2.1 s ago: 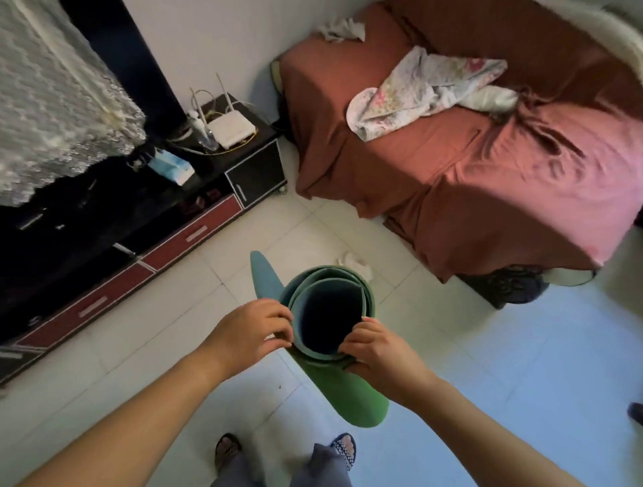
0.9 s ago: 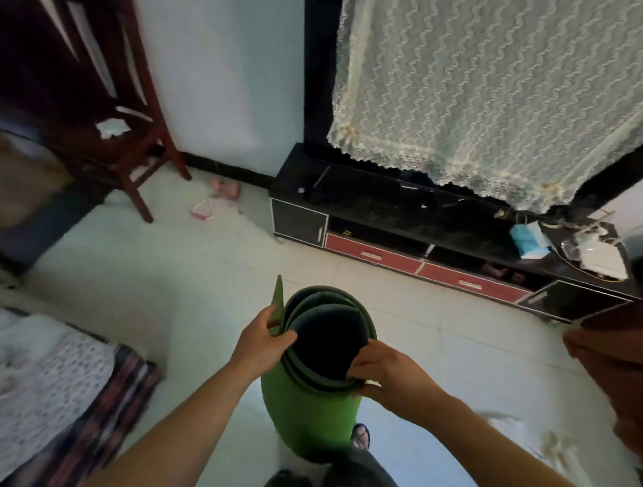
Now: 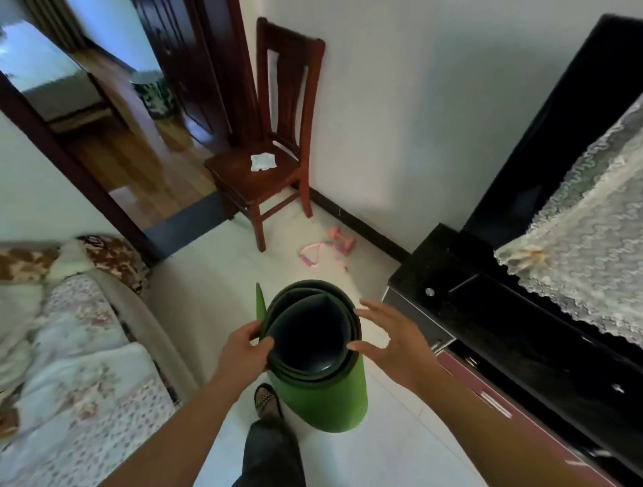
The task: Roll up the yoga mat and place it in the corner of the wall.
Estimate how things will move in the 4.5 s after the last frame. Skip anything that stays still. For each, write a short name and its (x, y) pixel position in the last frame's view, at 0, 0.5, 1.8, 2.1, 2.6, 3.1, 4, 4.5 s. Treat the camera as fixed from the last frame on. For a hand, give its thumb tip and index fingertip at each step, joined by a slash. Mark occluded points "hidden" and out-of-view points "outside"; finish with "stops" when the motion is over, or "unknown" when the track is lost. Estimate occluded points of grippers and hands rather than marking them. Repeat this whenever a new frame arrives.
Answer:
green rolled yoga mat: (313, 351) (267, 235) (313, 165) (321, 161) (321, 157) stops
left hand: (270, 340)/(279, 325) (244, 218)/(247, 213) (303, 151)/(307, 146) (311, 147)/(316, 141) (315, 142)/(317, 137) (316, 141)/(322, 137) (317, 138)/(318, 131) (313, 127)/(316, 124)
right hand: (346, 345)/(351, 307) (290, 226)/(294, 210) (322, 157)/(329, 151) (329, 156)/(338, 151) (331, 147)/(341, 147) (335, 147)/(341, 145) (336, 146)/(345, 149) (330, 137)/(339, 142)

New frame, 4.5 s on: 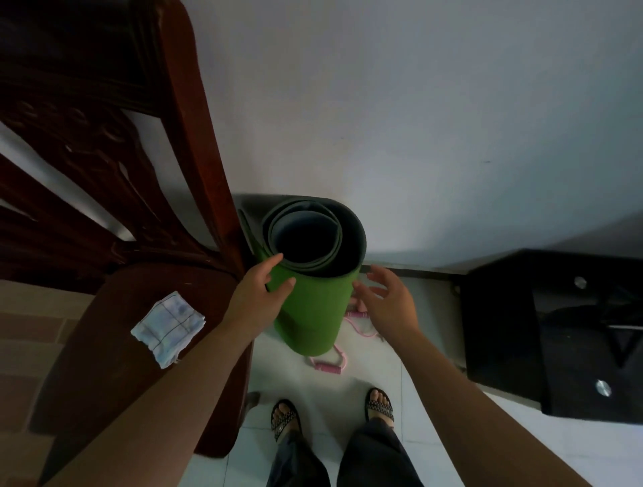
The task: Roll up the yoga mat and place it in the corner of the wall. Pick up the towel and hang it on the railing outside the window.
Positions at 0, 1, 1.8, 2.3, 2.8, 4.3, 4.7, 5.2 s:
left hand: (292, 277)/(282, 249) outside unknown
right hand: (354, 280)/(369, 265) outside unknown

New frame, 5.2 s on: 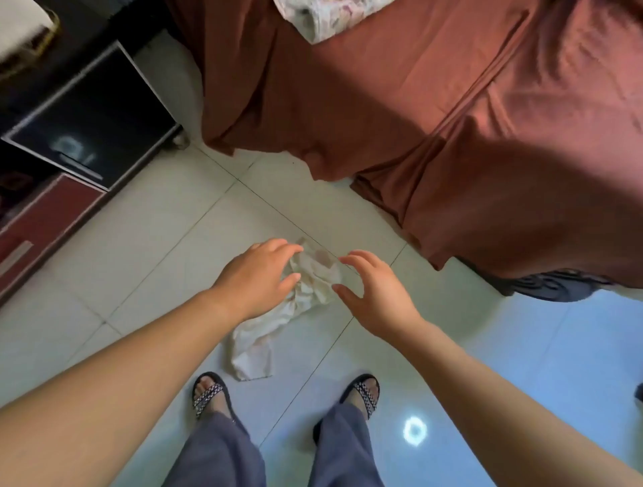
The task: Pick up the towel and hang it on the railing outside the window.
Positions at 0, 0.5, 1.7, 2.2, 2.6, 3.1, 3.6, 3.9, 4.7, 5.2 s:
plain cream towel: (281, 313) (281, 313) outside hidden hidden hidden hidden hidden hidden hidden
left hand: (300, 269)/(303, 240) (289, 285)/(292, 268) unknown
right hand: (334, 284)/(341, 257) (311, 278)/(322, 257) unknown

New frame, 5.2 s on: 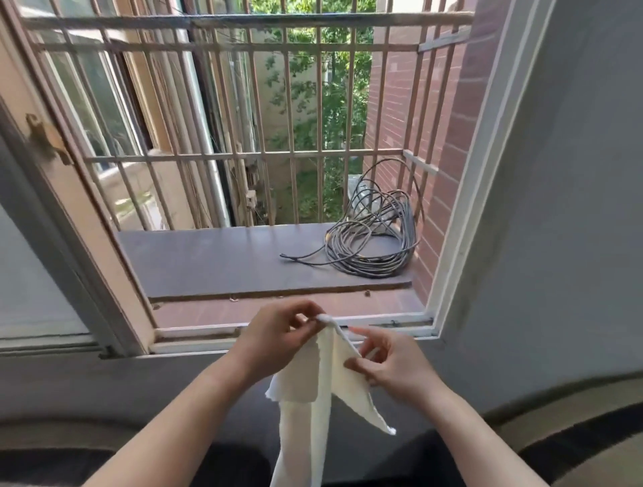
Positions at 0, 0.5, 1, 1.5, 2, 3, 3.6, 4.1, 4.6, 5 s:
plain cream towel: (313, 392) (297, 289) (318, 202) (314, 136) (299, 76) (272, 56) (269, 55) (303, 52) (301, 63) (300, 67)
left hand: (325, 319)/(328, 323) (286, 209)/(290, 211) (299, 155)/(302, 150) (288, 63)/(290, 67) outside outside outside outside (286, 11)/(283, 16) (280, 2)/(277, 8)
right hand: (344, 364)/(342, 329) (314, 232)/(319, 237) (325, 115)/(325, 116) (333, 38)/(334, 38) outside (290, 11)/(292, 10) (272, 17)/(278, 22) outside outside (307, 16)/(307, 9)

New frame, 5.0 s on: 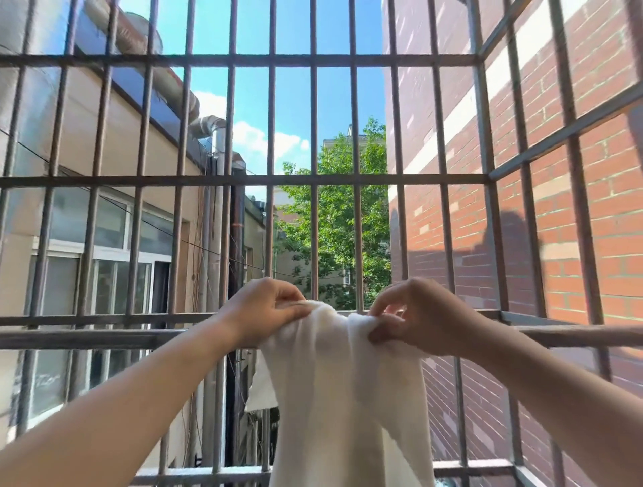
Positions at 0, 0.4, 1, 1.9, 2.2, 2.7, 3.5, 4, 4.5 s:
plain cream towel: (347, 397) (349, 380) (354, 414) (325, 402) (316, 386) (325, 393) (340, 424) (358, 450) (351, 403)
left hand: (315, 310)/(309, 312) (309, 296)/(306, 290) (311, 351)/(307, 331) (308, 356)/(306, 329) (301, 322)/(298, 317) (290, 317)/(291, 316) (288, 313)/(285, 314) (269, 358)/(271, 329) (264, 292)/(262, 287)
right hand: (366, 335)/(365, 322) (385, 300)/(386, 293) (365, 337)/(362, 319) (377, 339)/(371, 323) (387, 316)/(385, 312) (442, 313)/(442, 311) (454, 333)/(446, 322) (455, 345)/(448, 330) (430, 289)/(429, 286)

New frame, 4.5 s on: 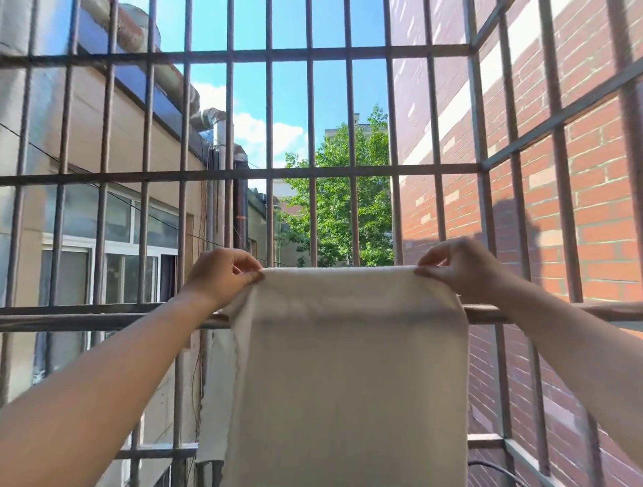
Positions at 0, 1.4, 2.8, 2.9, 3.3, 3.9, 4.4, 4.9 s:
plain cream towel: (344, 377) (342, 400) (355, 449) (355, 449) (355, 449) (355, 449) (355, 449) hidden
left hand: (264, 278)/(262, 274) (282, 333)/(284, 312) (281, 350)/(281, 312) (278, 360)/(277, 319) (250, 486)/(256, 390) outside unknown
right hand: (416, 273)/(415, 271) (380, 325)/(381, 312) (386, 342)/(384, 308) (381, 351)/(382, 315) (350, 486)/(354, 412) outside unknown

